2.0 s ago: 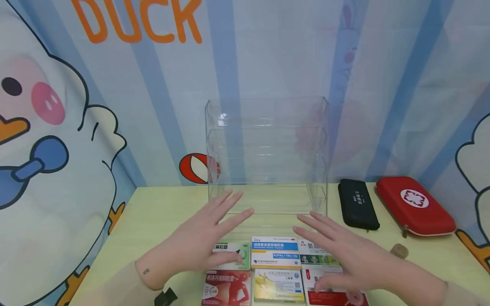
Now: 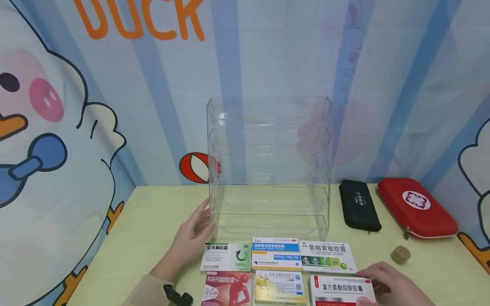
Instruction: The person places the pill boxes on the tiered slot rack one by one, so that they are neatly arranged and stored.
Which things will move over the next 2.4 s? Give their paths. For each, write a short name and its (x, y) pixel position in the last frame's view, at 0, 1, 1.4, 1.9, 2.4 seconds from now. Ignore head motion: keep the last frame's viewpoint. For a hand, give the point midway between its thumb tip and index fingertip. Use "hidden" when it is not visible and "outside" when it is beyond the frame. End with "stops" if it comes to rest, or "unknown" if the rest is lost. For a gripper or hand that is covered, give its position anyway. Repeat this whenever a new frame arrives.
white and red pill box: (343, 292) (296, 201) (274, 156) (260, 107) (252, 98)
right hand: (346, 276) (314, 192) (292, 152) (277, 110) (267, 99)

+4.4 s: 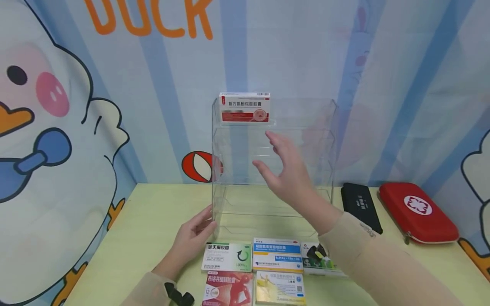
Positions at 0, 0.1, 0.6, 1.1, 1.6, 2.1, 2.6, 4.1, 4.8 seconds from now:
yellow and white pill box: (280, 288) (280, 288) (280, 288) (280, 288) (280, 288) (279, 286) (295, 293) (282, 297) (280, 295)
right hand: (258, 147) (260, 160) (276, 211) (283, 236) (284, 265) (285, 274) (283, 278) (276, 302) (282, 279)

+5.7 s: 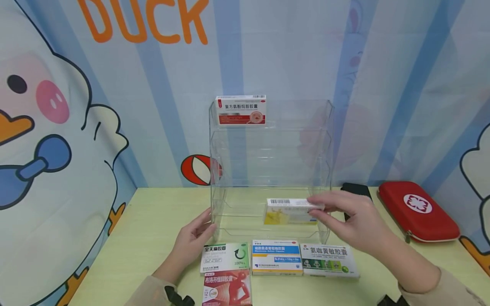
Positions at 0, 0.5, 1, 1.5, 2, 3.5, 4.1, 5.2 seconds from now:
yellow and white pill box: (294, 212) (307, 146) (313, 93) (308, 99) (302, 111) stops
right hand: (305, 206) (318, 146) (321, 94) (311, 97) (305, 107) (281, 151) (259, 210) (237, 267)

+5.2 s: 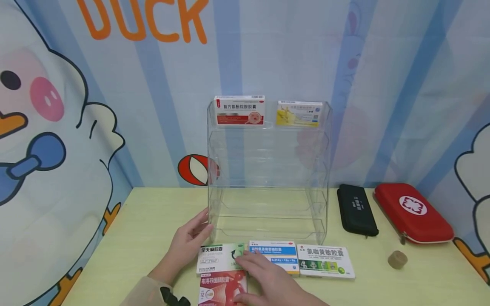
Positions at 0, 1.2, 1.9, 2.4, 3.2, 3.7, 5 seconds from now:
red pill box with a figure: (223, 289) (222, 292) (222, 294) (223, 295) (232, 281) (242, 214) (248, 130)
right hand: (234, 268) (231, 282) (231, 285) (231, 281) (242, 260) (255, 206) (261, 132)

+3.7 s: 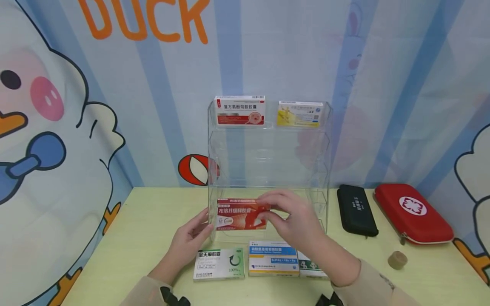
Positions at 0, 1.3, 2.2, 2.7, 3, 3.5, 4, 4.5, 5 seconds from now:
red pill box with a figure: (243, 214) (249, 130) (242, 142) stops
right hand: (256, 206) (261, 132) (251, 142) (250, 143) (254, 146) (267, 167) (267, 208) (285, 239) (314, 246)

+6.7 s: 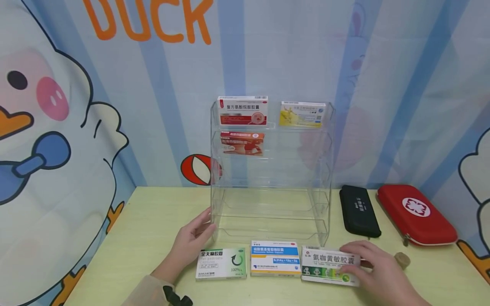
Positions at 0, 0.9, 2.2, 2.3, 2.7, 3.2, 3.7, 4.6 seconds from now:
long white pill box with green picture strip: (330, 266) (318, 205) (299, 129) (299, 131) (296, 140) stops
right hand: (330, 252) (324, 202) (305, 129) (305, 131) (303, 138) (302, 140) (302, 140) (284, 182)

